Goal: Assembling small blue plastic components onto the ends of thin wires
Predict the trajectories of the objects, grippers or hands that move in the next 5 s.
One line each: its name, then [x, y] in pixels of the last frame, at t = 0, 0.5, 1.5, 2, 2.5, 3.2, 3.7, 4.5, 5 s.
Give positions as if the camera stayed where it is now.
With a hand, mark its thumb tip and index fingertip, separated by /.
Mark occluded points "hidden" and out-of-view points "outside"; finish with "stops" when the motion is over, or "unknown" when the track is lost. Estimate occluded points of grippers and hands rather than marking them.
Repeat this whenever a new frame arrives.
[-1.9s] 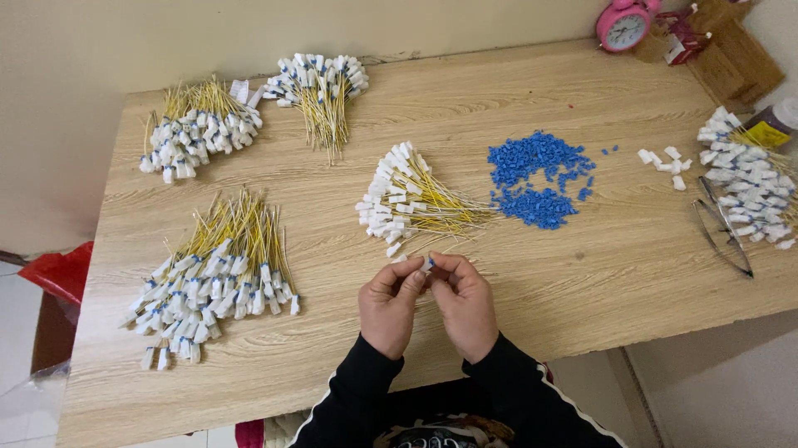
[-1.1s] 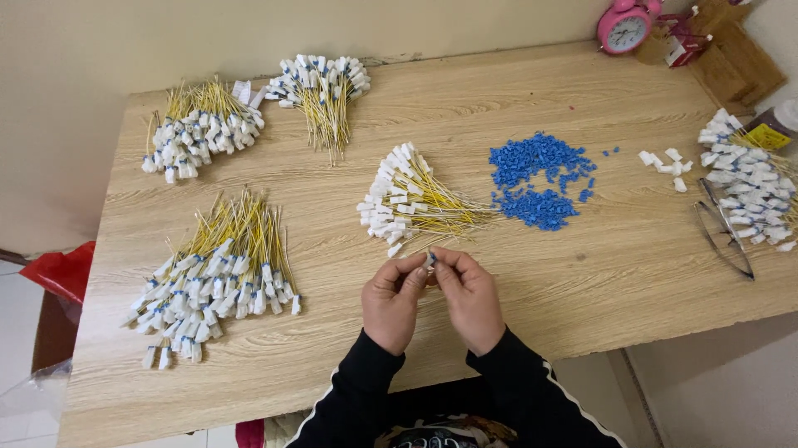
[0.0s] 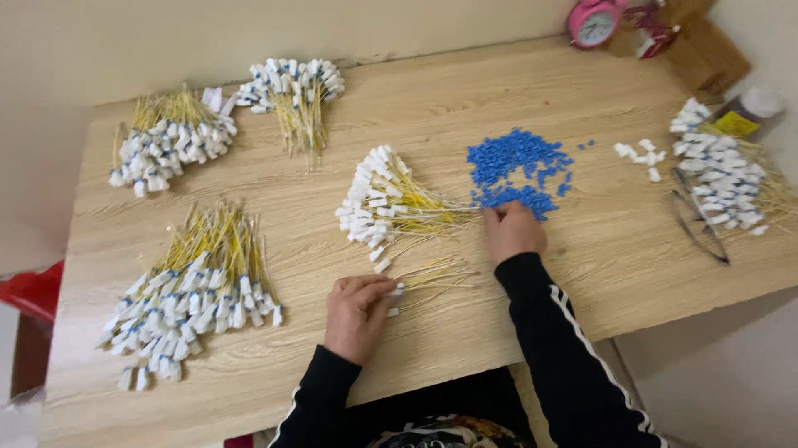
thin wire with white connector: [409, 248] [408, 249] [418, 234] [416, 235] [415, 241] [428, 254] [434, 250] [429, 268] [426, 270]
small blue plastic clip: hidden hidden hidden [404, 256] [407, 258] [401, 268] [402, 274] [403, 284] hidden
left hand: [396, 295]/[396, 285] [391, 272]/[381, 260] [384, 246]/[385, 237] [392, 271]/[390, 257] [399, 275]/[395, 260] [405, 275]/[398, 262] [409, 280]/[405, 267] [394, 285]/[392, 273] [384, 254]/[372, 237]
right hand: [487, 211]/[498, 215] [494, 221]/[505, 219] [443, 245]/[445, 235] [406, 259]/[405, 252] [410, 260]/[410, 255] [410, 283]/[402, 266] [416, 290]/[405, 270] [535, 240]/[542, 223] [545, 230]/[546, 221]

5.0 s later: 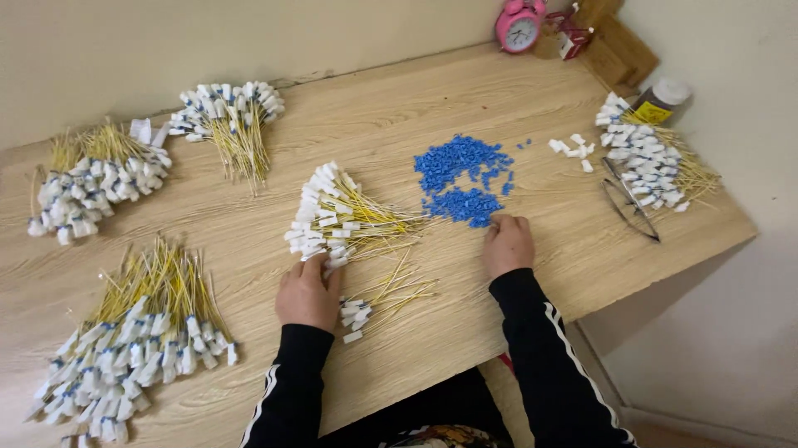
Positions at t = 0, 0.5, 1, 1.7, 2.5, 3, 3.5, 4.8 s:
thin wire with white connector: hidden hidden hidden [354, 252] [355, 263] [374, 258] [374, 247] [378, 285]
left hand: [339, 272]/[324, 256] [336, 278]/[327, 272] [328, 279]/[322, 274] [336, 270]/[325, 258] [329, 292]/[320, 285] [342, 294]/[342, 284] [359, 290]/[347, 278] [345, 304]/[348, 295]
right hand: [494, 228]/[494, 219] [491, 241]/[491, 232] [485, 242]/[483, 235] [469, 245]/[475, 242] [345, 284]/[341, 273] [355, 277]/[351, 267] [361, 276]/[358, 268] [465, 240]/[468, 229]

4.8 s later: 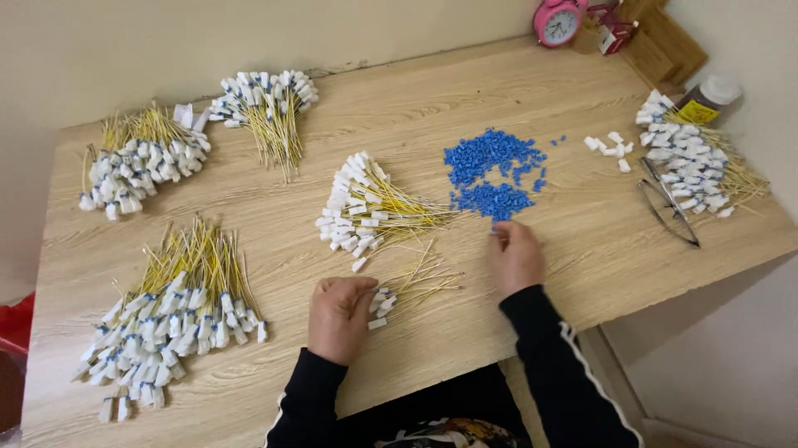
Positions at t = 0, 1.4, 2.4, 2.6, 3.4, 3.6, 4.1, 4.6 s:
thin wire with white connector: [388, 245] [384, 249] [402, 252] [400, 253] [407, 266] [404, 274] hidden hidden
small blue plastic clip: [494, 231] [406, 269] [386, 270] [384, 268] [386, 277] hidden hidden hidden
left hand: [374, 293]/[378, 284] [355, 271]/[353, 257] [384, 285]/[379, 272] [382, 281]/[378, 274] [383, 280]/[379, 272] [376, 287]/[380, 280] [369, 233]/[371, 221] [371, 231]/[370, 224]
right hand: [495, 237]/[499, 227] [407, 274]/[402, 263] [389, 276]/[382, 263] [389, 283]/[382, 265] [392, 290]/[382, 268] [446, 262]/[442, 246] [511, 241]/[514, 231] [496, 231]/[505, 229]

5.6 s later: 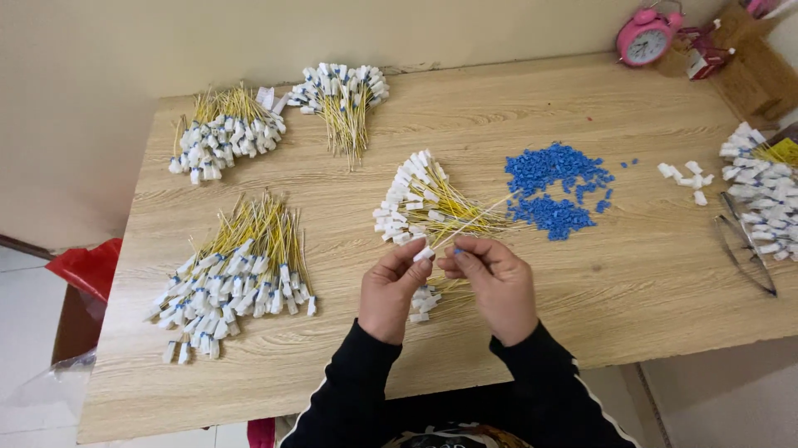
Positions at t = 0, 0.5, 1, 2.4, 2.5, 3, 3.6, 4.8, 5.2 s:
thin wire with white connector: [461, 229] [465, 233] [472, 236] [478, 237] [475, 237] [477, 240] [450, 268] hidden hidden
small blue plastic clip: [456, 251] [448, 252] [450, 256] [453, 259] [453, 258] [449, 261] [425, 272] hidden hidden
left hand: [430, 261]/[423, 241] [450, 269]/[442, 248] [450, 269]/[445, 251] [455, 277]/[448, 257] [455, 277]/[449, 256] [450, 274]/[445, 257] [421, 279]/[422, 266] [430, 220]/[433, 213] [436, 220]/[434, 216]
right hand: [459, 255]/[455, 242] [456, 256]/[452, 247] [455, 262]/[449, 252] [460, 258]/[458, 256] [462, 259]/[457, 253] [459, 265]/[450, 258] [556, 247]/[558, 240] [554, 247]/[560, 244] [553, 246]/[557, 238]

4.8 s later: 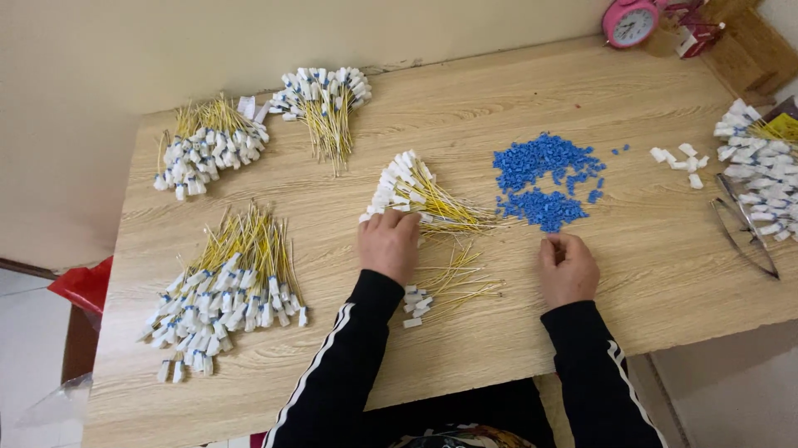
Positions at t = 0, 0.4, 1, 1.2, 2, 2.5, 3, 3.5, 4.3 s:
thin wire with white connector: hidden hidden [445, 231] [439, 238] [445, 248] [446, 257] [434, 265] stops
small blue plastic clip: hidden hidden hidden [449, 258] [428, 265] [427, 264] [408, 268] stops
left hand: [417, 225]/[419, 217] [424, 223]/[422, 220] [423, 239]/[423, 231] [403, 256]/[414, 250] [413, 275]/[422, 266] [414, 269]/[424, 260] [405, 286]/[408, 273] [397, 281]/[403, 269] [381, 244]/[377, 233]
right hand: [546, 243]/[552, 240] [545, 243]/[548, 234] [522, 249]/[521, 245] [454, 259]/[450, 256] [429, 278]/[424, 264] [434, 284]/[431, 262] [545, 245]/[537, 223] [532, 242]/[533, 235] [488, 264]/[495, 255]

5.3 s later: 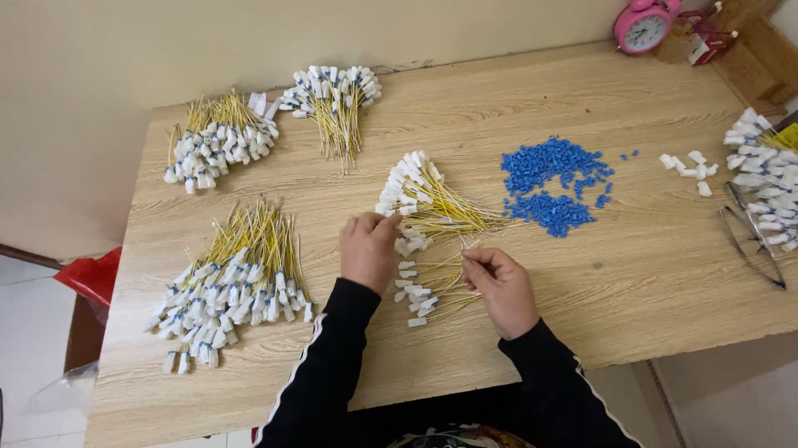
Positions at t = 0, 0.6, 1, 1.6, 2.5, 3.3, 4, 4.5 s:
thin wire with white connector: [430, 229] [456, 247] [450, 249] [464, 251] [466, 257] [438, 263] [449, 264] [449, 264]
small blue plastic clip: [464, 254] [441, 261] [439, 269] [445, 267] [444, 270] hidden hidden hidden
left hand: [393, 232]/[399, 222] [426, 274]/[439, 267] [437, 285]/[447, 265] [441, 280]/[453, 263] [432, 278]/[441, 264] [404, 270]/[410, 257] [420, 254]/[413, 240] [412, 251]/[416, 242]
right hand: [465, 265]/[464, 256] [444, 265]/[444, 256] [448, 274]/[439, 261] [450, 280]/[444, 260] [463, 277]/[456, 260] [525, 222]/[534, 220] [521, 234]/[530, 239] [497, 262]/[486, 257]

